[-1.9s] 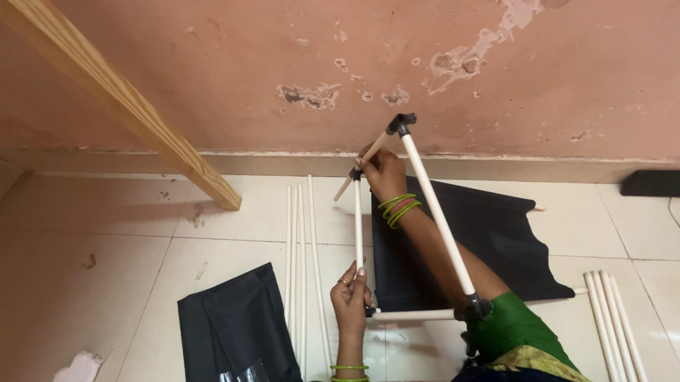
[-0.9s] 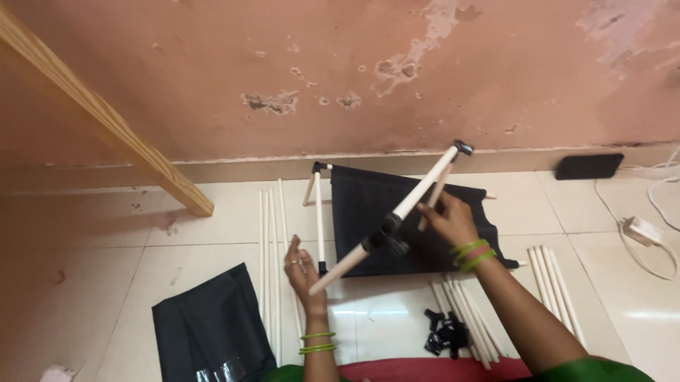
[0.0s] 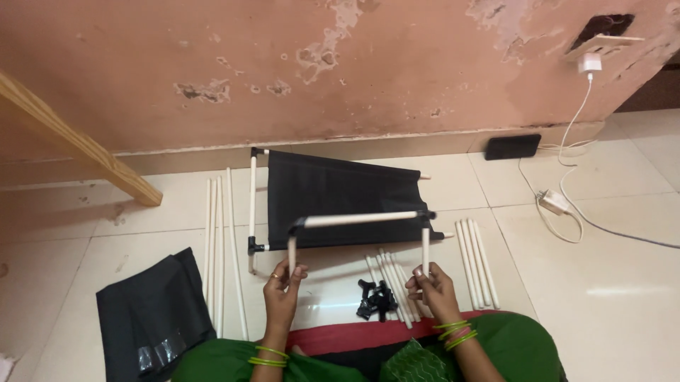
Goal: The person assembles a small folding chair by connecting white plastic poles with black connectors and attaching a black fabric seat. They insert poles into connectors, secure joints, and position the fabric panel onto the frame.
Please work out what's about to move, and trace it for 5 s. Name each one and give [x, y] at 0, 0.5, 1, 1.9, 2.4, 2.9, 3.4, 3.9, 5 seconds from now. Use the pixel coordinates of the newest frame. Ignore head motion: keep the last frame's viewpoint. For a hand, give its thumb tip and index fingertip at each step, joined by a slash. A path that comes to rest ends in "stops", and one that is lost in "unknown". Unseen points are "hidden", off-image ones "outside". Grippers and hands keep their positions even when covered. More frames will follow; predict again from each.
medium white pole: [361, 219] [335, 245] [341, 254] [310, 228] [336, 232] [340, 229] [351, 235] [350, 242] [357, 243]
short white pole: [426, 255] [418, 263] [428, 279] [385, 282] [360, 276] [355, 270] [358, 269] [357, 272] [352, 274]
short white pole: [292, 260] [290, 294] [294, 309] [310, 308] [303, 305] [295, 301] [293, 298] [292, 298] hidden
black plastic connector: [425, 218] [404, 228] [405, 254] [413, 238] [388, 262] [392, 270] [392, 269] [388, 270] [381, 270]
black plastic connector: [296, 225] [271, 267] [280, 262] [284, 264] [332, 277] [325, 284] [328, 288] [328, 284] [319, 284]
left hand: [298, 267]/[297, 255] [275, 265]/[284, 258] [282, 257]/[292, 270] [294, 263]/[304, 264] [350, 290]/[349, 274] [325, 284]/[328, 270] [321, 286]/[331, 266] [325, 284]/[327, 270] [319, 287]/[326, 274]
right hand: [417, 272]/[415, 274] [416, 274]/[411, 274] [427, 275]/[428, 270] [385, 283]/[378, 276] [357, 285]/[357, 274] [369, 290]/[371, 264] [406, 279]/[389, 258] [397, 271]/[385, 265] [389, 285]/[378, 282]

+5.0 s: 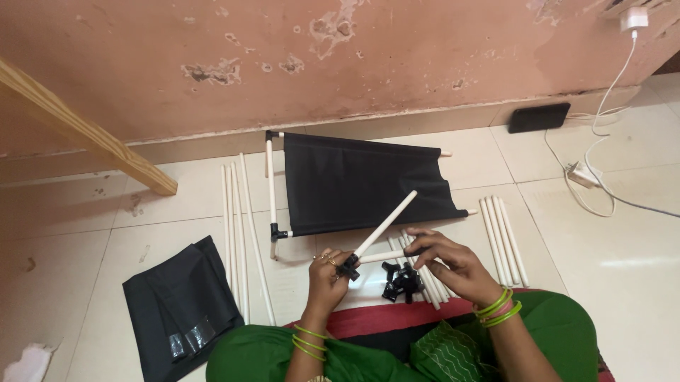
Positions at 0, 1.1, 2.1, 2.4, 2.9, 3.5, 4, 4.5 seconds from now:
medium white pole: [385, 224] [347, 210] [343, 206] [344, 208] [382, 217] [359, 205] [360, 206] [364, 209]
short white pole: [382, 256] [354, 244] [350, 237] [352, 238] [390, 254] [451, 246] [442, 262] [430, 259]
black plastic connector: [414, 250] [454, 229] [401, 277] [399, 278] hidden hidden hidden hidden
black plastic connector: [347, 266] [322, 262] [320, 258] [322, 259] [356, 268] [341, 260] stops
left hand: [347, 270]/[354, 256] [326, 261]/[331, 253] [330, 253]/[326, 246] [332, 254]/[328, 246] [366, 264]/[366, 254] [346, 258]/[344, 243] stops
right hand: [423, 266]/[412, 263] [462, 239]/[460, 239] [405, 298]/[399, 280] [402, 302]/[396, 284] [384, 270]/[384, 252] [448, 251]/[453, 245] [441, 262]/[441, 260] [438, 262]/[439, 260]

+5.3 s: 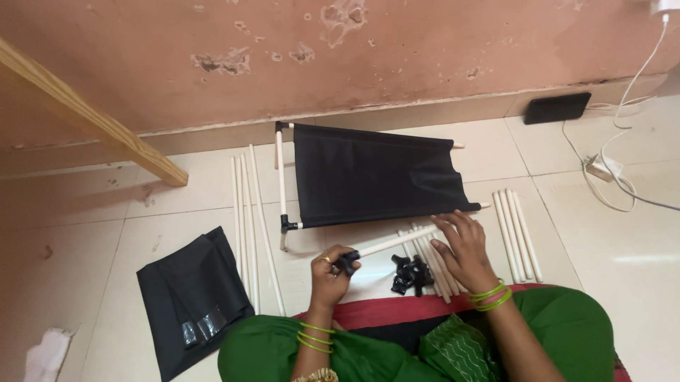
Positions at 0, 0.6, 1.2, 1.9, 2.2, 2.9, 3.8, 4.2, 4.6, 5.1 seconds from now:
medium white pole: [398, 241] [381, 276] [382, 266] [388, 259] [381, 265] [543, 212] [530, 231] [536, 237] stops
black plastic connector: [346, 261] [328, 249] [321, 242] [325, 242] [323, 242] [306, 246] [347, 241] [364, 241] [385, 257] [403, 258]
left hand: [361, 261]/[355, 253] [340, 245]/[338, 237] [332, 236]/[332, 231] [337, 238]/[336, 231] [335, 239]/[333, 232] [309, 234]/[317, 234] [350, 249]/[347, 224] [363, 251]/[354, 236] [375, 261]/[371, 251] [376, 257]/[375, 247]
right hand: [434, 241]/[435, 217] [422, 299]/[405, 308] [418, 284]/[406, 280] [428, 281]/[426, 265] [421, 288]/[415, 291] [543, 236]/[552, 232] [529, 242]/[540, 228] [431, 258]/[436, 234] [384, 268]/[381, 246] [407, 257]/[400, 257]

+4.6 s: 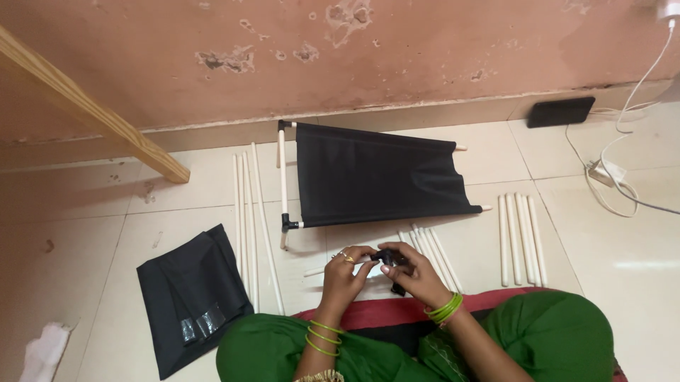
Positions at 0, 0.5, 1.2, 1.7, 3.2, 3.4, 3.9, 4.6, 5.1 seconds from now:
short white pole: [338, 266] [350, 254] [354, 262] [372, 264] [352, 258] [359, 265] [409, 260] [457, 255] [450, 256]
black plastic connector: [386, 258] [403, 258] [405, 260] [414, 255] [385, 281] [383, 282] [382, 279] stops
left hand: [375, 262]/[371, 252] [376, 258]/[375, 248] [382, 258]/[373, 255] [388, 265]/[381, 258] [356, 243]/[359, 242] [366, 249]/[365, 247] [389, 260]/[392, 255] [359, 248]/[368, 249] [377, 260]/[374, 257]
right hand: [385, 269]/[382, 246] [407, 258]/[400, 258] [409, 260]/[402, 254] [419, 253]/[411, 251] [386, 302]/[377, 284] [381, 293]/[379, 277] [414, 279]/[412, 263] [458, 266]/[464, 259] [455, 265]/[459, 263]

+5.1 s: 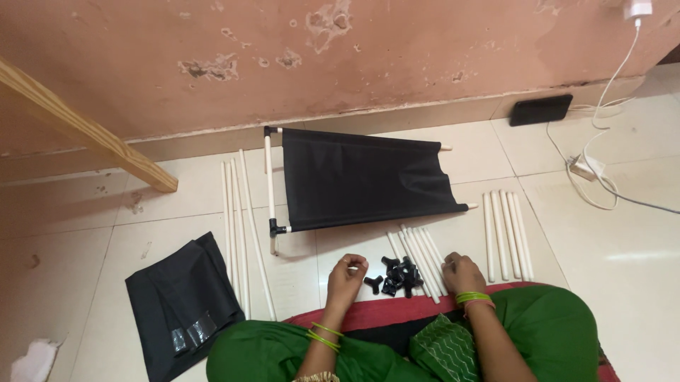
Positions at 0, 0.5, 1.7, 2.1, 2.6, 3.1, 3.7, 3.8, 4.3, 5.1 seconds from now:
black fabric panel: [364, 178] [364, 178] [364, 178] [364, 178] [385, 192] [376, 193] [375, 191] [375, 189] [387, 191] [423, 193]
U-shaped white pole frame with connectors: [270, 179] [270, 179] [266, 179] [261, 181] [253, 180] [257, 180] [257, 181] [249, 186] [259, 179] [320, 196]
long white pole: hidden hidden [362, 217] [360, 217] [382, 221] [379, 220] [370, 217] [369, 211] [388, 213] [459, 203]
long white pole: hidden hidden [346, 138] [346, 138] [351, 166] [346, 173] [346, 173] [346, 173] [346, 173] [384, 193]
left hand: [366, 263]/[364, 260] [365, 265]/[354, 248] [270, 215]/[282, 223] [272, 215]/[280, 228] [258, 215]/[267, 235] [264, 218]/[271, 239] [268, 217]/[277, 229] [264, 217]/[275, 231] [263, 214]/[276, 225] [323, 234]/[313, 232]
right hand: [444, 265]/[448, 262] [445, 266]/[449, 257] [296, 234]/[291, 224] [287, 234]/[280, 223] [407, 223]/[408, 199] [373, 229]/[374, 211] [292, 236]/[296, 235] [298, 232]/[299, 231] [323, 243]/[318, 236] [424, 246]/[418, 228]

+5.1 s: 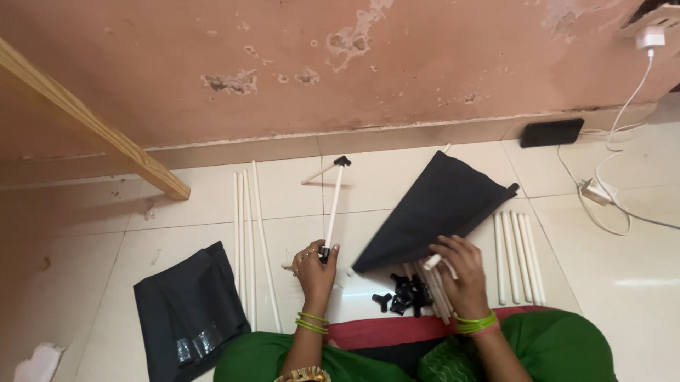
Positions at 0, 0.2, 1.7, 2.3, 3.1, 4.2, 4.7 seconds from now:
black fabric panel: [438, 210] [458, 215] [407, 223] [395, 222] [410, 220] [415, 222] [399, 223]
U-shaped white pole frame with connectors: [334, 209] [353, 229] stops
long white pole: [475, 223] [499, 222] [418, 226] [393, 224] [309, 258] [230, 277] [199, 285]
long white pole: [399, 209] [416, 218] [383, 204] [375, 214] [310, 255] [230, 268] [200, 275]
left hand: [336, 247]/[325, 245] [340, 257]/[332, 251] [346, 252]/[343, 240] [346, 258]/[343, 245] [262, 281]/[247, 271] [260, 252]/[253, 240] [291, 247]/[282, 241]
right hand: [439, 264]/[434, 246] [468, 264]/[463, 246] [382, 264]/[373, 245] [355, 251]/[344, 236] [370, 235]/[362, 225] [359, 235]/[350, 227] [345, 237]/[336, 228]

